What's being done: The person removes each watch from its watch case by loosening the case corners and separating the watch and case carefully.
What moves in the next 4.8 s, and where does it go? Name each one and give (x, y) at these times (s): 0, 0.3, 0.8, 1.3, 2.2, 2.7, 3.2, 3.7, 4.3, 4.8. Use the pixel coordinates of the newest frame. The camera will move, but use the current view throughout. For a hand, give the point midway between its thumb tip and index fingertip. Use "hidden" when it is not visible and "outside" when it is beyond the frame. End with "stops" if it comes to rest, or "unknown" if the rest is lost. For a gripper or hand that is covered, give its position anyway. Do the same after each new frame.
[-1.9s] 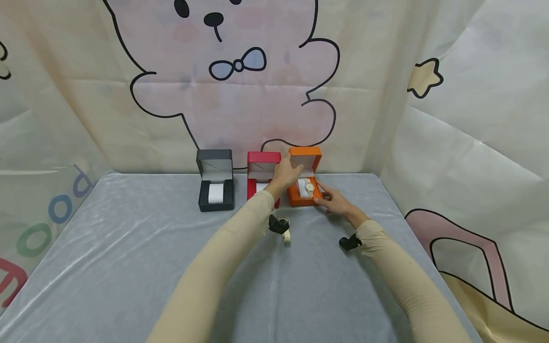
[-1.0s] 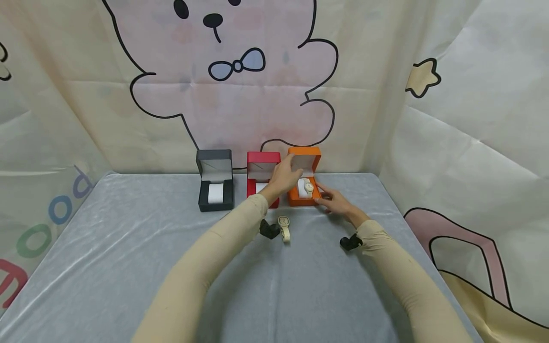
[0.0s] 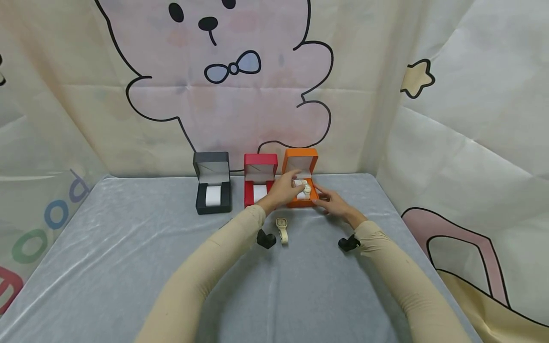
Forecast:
cream wristwatch: (306, 190) (306, 190) (306, 190) (306, 190) (306, 189) (306, 189) (307, 190) (308, 189) (307, 178) (309, 180)
white watch cushion: (302, 191) (302, 191) (302, 191) (302, 191) (302, 189) (302, 189) (303, 188) (303, 187) (301, 179) (304, 181)

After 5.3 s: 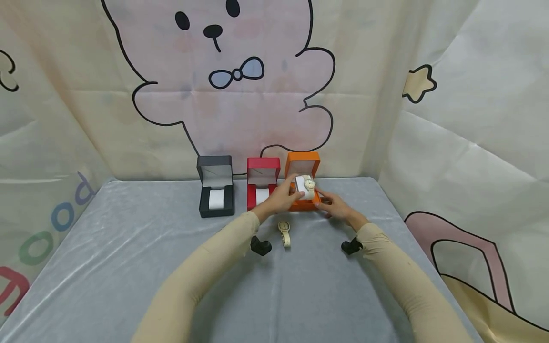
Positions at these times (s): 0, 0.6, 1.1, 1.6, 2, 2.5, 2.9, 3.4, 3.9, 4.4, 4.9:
cream wristwatch: (309, 186) (303, 189) (297, 191) (293, 192) (285, 195) (279, 197) (274, 198) (270, 203) (268, 207) (268, 212) (270, 213)
white watch cushion: (305, 188) (297, 190) (292, 193) (288, 194) (281, 198) (273, 199) (270, 200) (265, 204) (262, 209) (264, 214) (266, 215)
left hand: (306, 183) (300, 186) (295, 188) (289, 190) (283, 193) (274, 195) (271, 197) (267, 202) (263, 206) (265, 212) (265, 213)
right hand: (319, 196) (319, 196) (321, 195) (325, 192) (322, 189) (310, 195) (301, 201) (289, 206) (285, 208) (276, 214) (270, 216)

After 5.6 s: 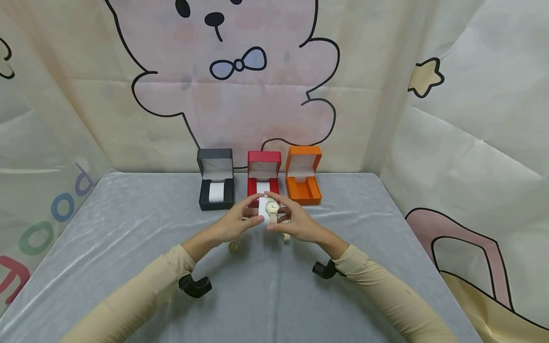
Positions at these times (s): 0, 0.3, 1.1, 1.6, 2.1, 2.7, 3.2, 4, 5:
left hand: (268, 208) (268, 208) (267, 209) (267, 208) (265, 209) (262, 207) (262, 204) stops
right hand: (268, 210) (267, 211) (267, 212) (266, 212) (266, 215) (265, 215) (267, 207) (267, 205) (270, 198)

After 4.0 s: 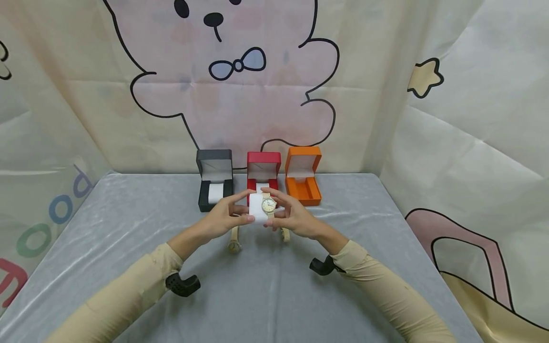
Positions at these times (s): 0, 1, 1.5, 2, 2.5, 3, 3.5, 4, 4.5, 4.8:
cream wristwatch: (269, 206) (270, 205) (274, 203) (280, 200) (284, 201) (292, 204) (301, 207) (308, 209) (316, 212) (318, 214)
white watch cushion: (259, 208) (260, 206) (256, 203) (253, 201) (253, 202) (260, 202) (269, 200) (280, 202) (287, 203) (288, 202)
left hand: (256, 204) (258, 203) (254, 200) (253, 199) (253, 201) (259, 199) (269, 198) (279, 200) (286, 200) (287, 200)
right hand: (266, 206) (269, 199) (273, 198) (280, 195) (285, 195) (291, 200) (300, 203) (307, 205) (315, 207) (318, 211)

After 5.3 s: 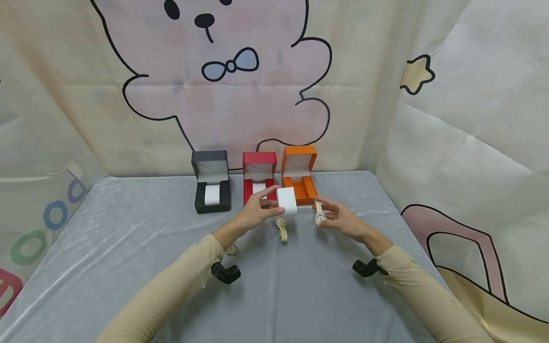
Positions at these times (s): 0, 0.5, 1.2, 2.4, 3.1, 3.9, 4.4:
cream wristwatch: (320, 215) (324, 217) (331, 220) stops
white watch cushion: (287, 201) (291, 201) (296, 205) stops
left hand: (287, 198) (291, 198) (297, 202) stops
right hand: (320, 212) (325, 213) (332, 216) stops

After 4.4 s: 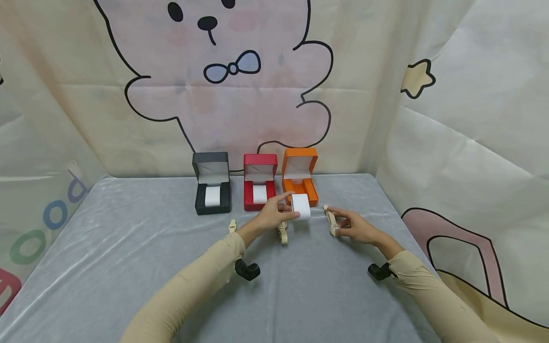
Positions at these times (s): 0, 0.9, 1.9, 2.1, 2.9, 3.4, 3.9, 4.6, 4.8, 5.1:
white watch cushion: (300, 207) (307, 200) (305, 195) (304, 193) (304, 189) (302, 187) (304, 188) stops
left hand: (300, 203) (308, 197) (308, 191) (305, 188) (304, 185) (304, 184) (305, 185) stops
right hand: (335, 221) (336, 213) (334, 203) stops

